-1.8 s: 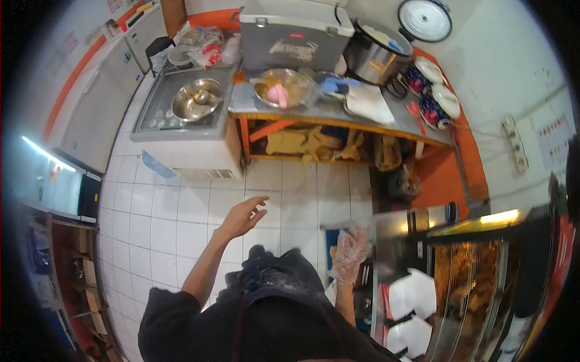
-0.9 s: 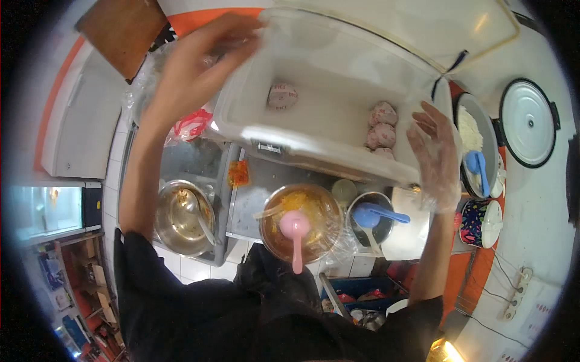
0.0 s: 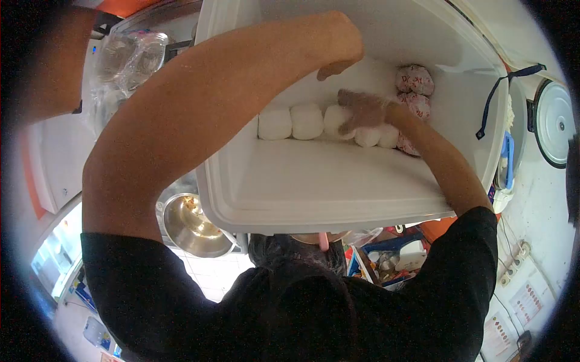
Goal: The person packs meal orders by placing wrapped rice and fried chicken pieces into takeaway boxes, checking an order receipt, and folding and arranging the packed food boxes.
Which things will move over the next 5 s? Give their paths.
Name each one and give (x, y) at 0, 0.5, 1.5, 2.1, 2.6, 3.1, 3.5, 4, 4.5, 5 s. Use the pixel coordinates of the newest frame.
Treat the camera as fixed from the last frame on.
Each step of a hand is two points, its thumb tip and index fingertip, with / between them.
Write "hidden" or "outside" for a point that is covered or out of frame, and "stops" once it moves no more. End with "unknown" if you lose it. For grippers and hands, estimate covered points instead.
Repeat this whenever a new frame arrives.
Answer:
white wrapped rice ball: (275, 123) (275, 123) hidden (446, 282) (376, 305) (374, 297) (372, 312) (365, 326) stops
white wrapped rice ball: (306, 121) (310, 126) (412, 319) (363, 339) (378, 309) stops
white wrapped rice ball: (338, 121) (353, 129) (405, 339) (357, 344) (374, 319) (374, 321) (367, 328) (358, 344) (357, 336) (358, 336)
left hand: (314, 78)/(325, 62) (318, 57)/(332, 48) (312, 104)/(328, 83) (399, 280)/(406, 265) (380, 318)/(380, 314) (380, 315)/(379, 311) (376, 333)/(379, 327) (362, 345)/(366, 343) (357, 343)/(360, 340) outside
right hand: (341, 135)/(341, 103) (304, 148)/(297, 114) (405, 349)/(421, 320) (362, 348)/(365, 342) (373, 314)/(381, 313) (375, 319)/(375, 318) (367, 326)/(372, 326) (360, 344)/(360, 342) (356, 336)/(360, 334) (355, 347)/(358, 346)

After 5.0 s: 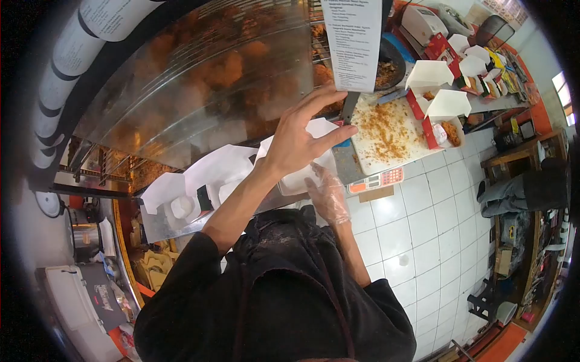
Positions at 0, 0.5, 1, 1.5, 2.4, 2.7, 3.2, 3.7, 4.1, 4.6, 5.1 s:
long order receipt: (353, 41) (342, 67) (344, 71) (355, 68) (353, 71) (353, 60) (399, 23) stops
fried chicken piece: hidden hidden hidden hidden hidden hidden hidden (101, 172) (108, 163) (302, 213) (378, 67)
left hand: (349, 133)/(345, 95) (333, 144)/(328, 126) (319, 158)/(308, 140) (315, 160)/(304, 143) (311, 167)/(300, 149) (308, 170)/(298, 150) (248, 187)/(242, 167) (142, 254)/(139, 247) (129, 254)/(131, 250) (141, 222)/(144, 216) (209, 158)/(210, 156)
right hand: (308, 181)/(315, 164) (314, 188)/(321, 172) (312, 186)/(318, 173) (310, 185)/(318, 174) (308, 187)/(315, 174) (303, 189)/(309, 174) (263, 203)/(267, 182) (113, 187)/(100, 163) (109, 170)/(102, 149) (304, 205)/(317, 196) (374, 69)/(380, 67)

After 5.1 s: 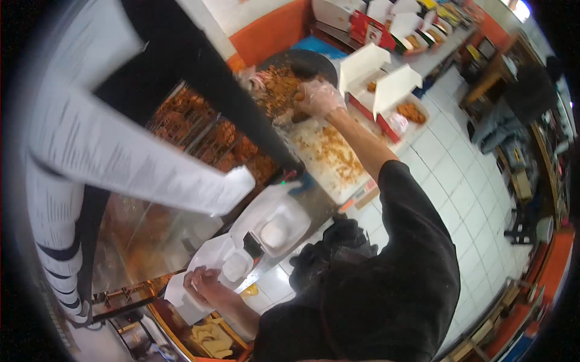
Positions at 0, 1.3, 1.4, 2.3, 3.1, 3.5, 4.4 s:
long order receipt: (145, 163) (145, 163) (145, 163) (145, 163) (145, 163) (145, 163) (256, 170)
fried chicken piece: (302, 97) (277, 99) (276, 90) (294, 103) (290, 227) (280, 238) hidden
left hand: (191, 277)/(192, 272) (220, 286)/(216, 285) (219, 287)/(217, 287) (239, 299)/(234, 299) (236, 308)/(232, 304) (239, 255)/(219, 251) (283, 271)/(266, 252)
right hand: (298, 102)/(304, 93) (276, 94)/(280, 84) (271, 84)/(274, 73) (288, 102)/(290, 90) (293, 227)/(281, 219) (288, 239)/(273, 230) (312, 244)/(305, 237)

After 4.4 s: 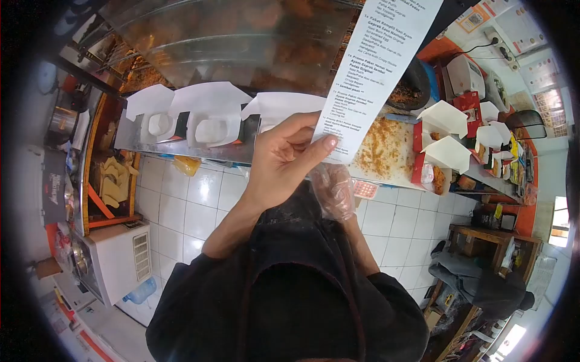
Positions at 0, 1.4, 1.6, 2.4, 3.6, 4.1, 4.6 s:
long order receipt: (373, 72) hidden (371, 92) (405, 15) stops
right hand: (315, 170)/(316, 160) (304, 177)/(308, 167) (307, 176)/(310, 166) (115, 109)/(110, 79) (113, 58)/(111, 41) (104, 61)/(103, 40) (115, 43)/(118, 30)

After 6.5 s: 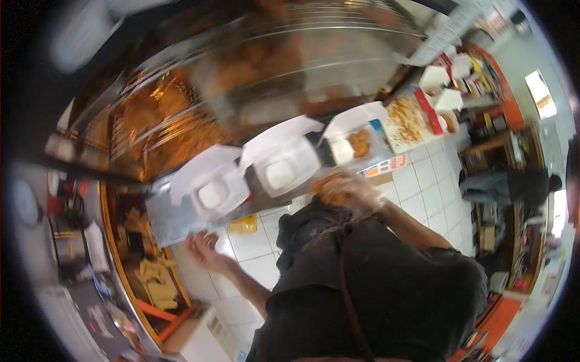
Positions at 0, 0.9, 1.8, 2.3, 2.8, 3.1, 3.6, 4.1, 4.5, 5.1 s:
round fried chicken piece: (331, 189) hidden hidden hidden hidden hidden (395, 72) stops
craggy fried chicken piece: hidden hidden hidden (102, 152) (266, 211) (396, 164) (424, 52) (389, 41) (388, 49) (386, 60)
left hand: (198, 237)/(191, 233) (216, 254)/(206, 254) (204, 315)/(201, 312) (202, 308)/(198, 305) (201, 266)/(197, 262) (216, 226)/(208, 224) (284, 212)/(271, 213) (334, 203)/(317, 209) (341, 196)/(328, 202) (354, 184)/(341, 190)
right hand: (335, 198)/(327, 186) (409, 91)/(412, 85) (120, 124)/(111, 110) (117, 147)/(103, 157) (275, 203)/(258, 194) (408, 160)/(393, 150) (422, 59)/(424, 50) (391, 47)/(388, 38) (405, 51)/(399, 45) (389, 63)/(381, 56)

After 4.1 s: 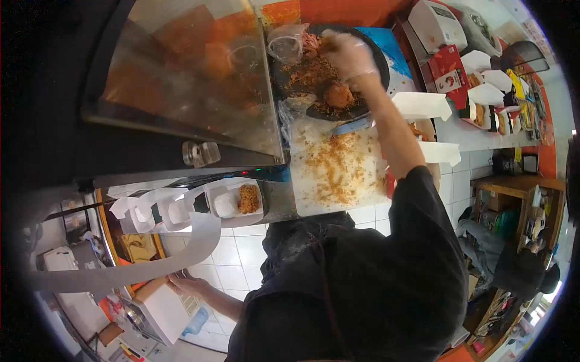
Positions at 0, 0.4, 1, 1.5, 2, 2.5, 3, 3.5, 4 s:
craggy fried chicken piece: (329, 44) (324, 58) (316, 78) (319, 81) (319, 81) (319, 81) (319, 81) hidden hidden
black stone pestle: hidden (357, 66) (355, 67) (354, 67) (354, 65) (334, 85) (339, 69) (333, 82) (352, 80)
left hand: (167, 271)/(162, 268) (174, 267)/(172, 264) (180, 265)/(177, 262) (183, 258)/(180, 256) (187, 251)/(185, 249) (189, 248)/(186, 247) (186, 256)/(181, 255) (185, 263)/(180, 260) (191, 273)/(186, 271)
right hand: (334, 53)/(330, 38) (363, 59)/(353, 49) (321, 83)/(311, 72) (306, 139)/(293, 129) (353, 72)/(353, 64) (333, 89)/(344, 62) (332, 97)/(331, 67) (342, 100)/(332, 84) (337, 83)/(356, 67)

